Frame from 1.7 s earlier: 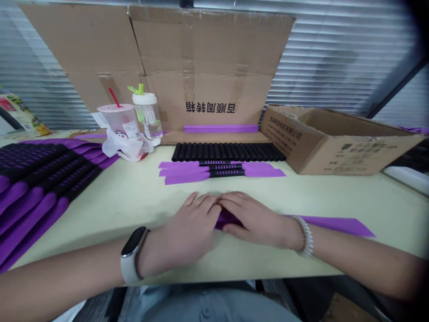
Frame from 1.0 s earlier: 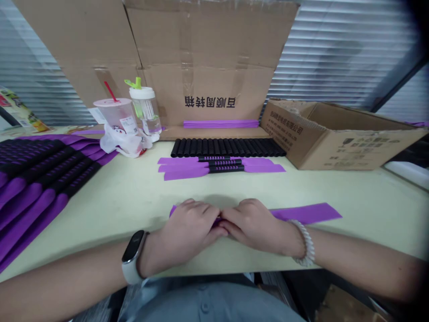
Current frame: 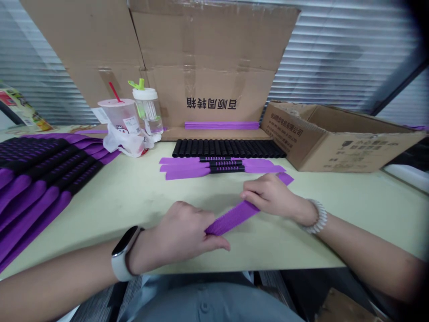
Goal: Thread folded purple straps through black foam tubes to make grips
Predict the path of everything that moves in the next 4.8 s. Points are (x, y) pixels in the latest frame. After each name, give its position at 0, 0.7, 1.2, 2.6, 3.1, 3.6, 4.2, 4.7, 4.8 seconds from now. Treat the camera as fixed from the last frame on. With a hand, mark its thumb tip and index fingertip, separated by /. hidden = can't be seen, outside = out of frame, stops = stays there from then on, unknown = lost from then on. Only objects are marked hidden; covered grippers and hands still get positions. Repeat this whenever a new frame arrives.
flat purple webbing strap: (225, 224) (226, 207) (220, 205) (216, 205) (177, 214) (160, 229) (200, 210) (199, 218) (203, 221)
left hand: (231, 246)/(203, 231) (210, 208)/(188, 212) (197, 204)/(203, 198) (209, 213)/(196, 210) (215, 222)/(216, 205) (217, 224)/(207, 229) (214, 211)/(198, 214) (219, 223)/(206, 225) (220, 224)/(207, 224)
right hand: (237, 194)/(255, 201) (242, 192)/(255, 201) (234, 207)/(240, 213) (264, 170)/(284, 182) (234, 216)/(242, 222) (230, 213)/(241, 219) (246, 188)/(266, 196) (227, 213)/(222, 210) (229, 212)/(229, 215)

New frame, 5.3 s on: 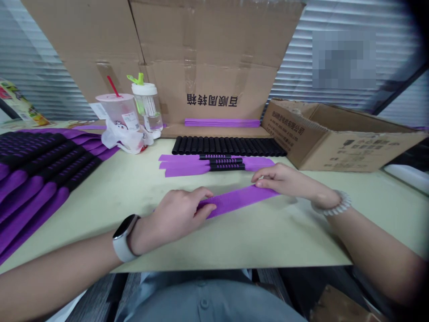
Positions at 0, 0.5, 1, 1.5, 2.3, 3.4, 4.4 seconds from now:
flat purple webbing strap: (218, 205) (229, 212) (229, 208) (223, 205) (244, 195) (279, 211) (284, 216)
left hand: (211, 206)/(210, 199) (216, 217)/(206, 216) (215, 215)/(212, 211) (216, 214)/(208, 205) (214, 235)/(221, 202) (213, 217)/(215, 213) (217, 220)/(214, 222)
right hand: (254, 183)/(255, 189) (230, 212)/(221, 198) (245, 184)/(240, 187) (259, 169)/(261, 178) (234, 243)/(219, 206) (228, 219)/(225, 217) (227, 219)/(223, 223)

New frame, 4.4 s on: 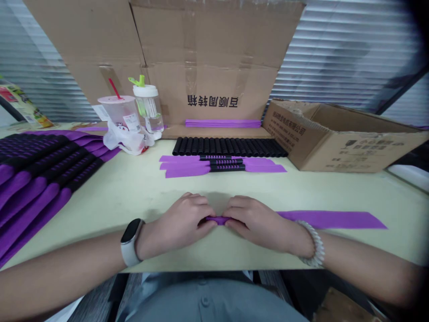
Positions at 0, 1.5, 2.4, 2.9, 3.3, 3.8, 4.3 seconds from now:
flat purple webbing strap: (284, 217) (210, 208) (165, 214) (149, 221) (145, 218) (129, 216) (127, 217)
left hand: (217, 221)/(213, 223) (210, 222)/(222, 203) (209, 216)/(213, 216) (212, 216)/(202, 217) (213, 218)/(213, 209) (210, 216)/(210, 208) (213, 214)/(213, 211)
right hand: (227, 221)/(223, 224) (230, 210)/(221, 207) (231, 214)/(223, 213) (236, 214)/(228, 215) (230, 216)/(223, 216) (232, 213)/(224, 212) (229, 213)/(225, 214)

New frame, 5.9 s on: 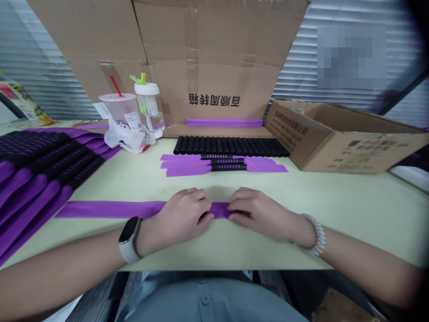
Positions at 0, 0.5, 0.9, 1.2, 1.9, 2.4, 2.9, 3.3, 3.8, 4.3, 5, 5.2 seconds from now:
flat purple webbing strap: (153, 209) (148, 212) (148, 213) (148, 212) (179, 212) (210, 207) (235, 207) (255, 206) (273, 205) (284, 211) stops
left hand: (210, 212)/(205, 215) (214, 213)/(216, 208) (214, 213)/(215, 210) (214, 213)/(215, 212) (213, 211)/(218, 206) (212, 210)/(218, 205) (212, 211)/(218, 204) (211, 210)/(217, 206) (211, 210)/(217, 204) (215, 212)/(216, 208) (216, 215)/(215, 214) (215, 215)/(212, 214)
right hand: (230, 215)/(227, 216) (231, 212)/(226, 211) (231, 213)/(225, 211) (231, 212)/(226, 213) (236, 204)/(250, 212) (242, 205)/(254, 213) (235, 210)/(243, 213) (229, 216)/(230, 215) (233, 209)/(236, 207) (229, 215)/(224, 212) (229, 216)/(226, 215) (228, 217)/(226, 215)

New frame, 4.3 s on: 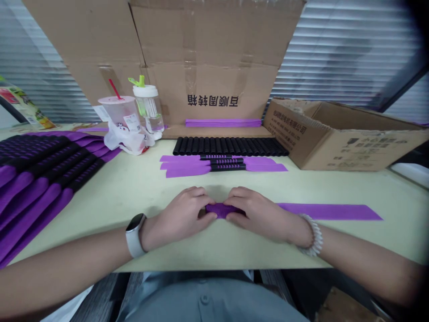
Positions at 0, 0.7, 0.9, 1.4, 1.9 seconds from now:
flat purple webbing strap: (283, 210) (284, 211) (282, 211) (283, 212) (262, 205)
left hand: (215, 212)/(216, 208) (216, 215)/(214, 214) (215, 215)/(211, 214) (214, 216)/(213, 217) (199, 206)/(199, 206)
right hand: (228, 215)/(223, 212) (228, 216)/(226, 215) (228, 217)/(226, 215) (226, 217)/(228, 218) (239, 208)/(235, 207)

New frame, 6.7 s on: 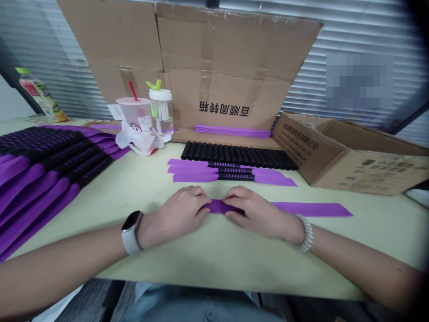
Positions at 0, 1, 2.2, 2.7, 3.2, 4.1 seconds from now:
flat purple webbing strap: (268, 208) (267, 207) (277, 217) (281, 219) (257, 197) (275, 215)
left hand: (209, 208)/(211, 209) (210, 213)/(209, 211) (213, 214)/(212, 218) (211, 211)/(210, 216) (200, 193)/(208, 190) (204, 208)/(209, 205)
right hand: (227, 213)/(220, 207) (226, 213)/(221, 213) (221, 216)/(224, 221) (219, 214)/(224, 220) (235, 192)/(231, 196) (229, 213)/(226, 214)

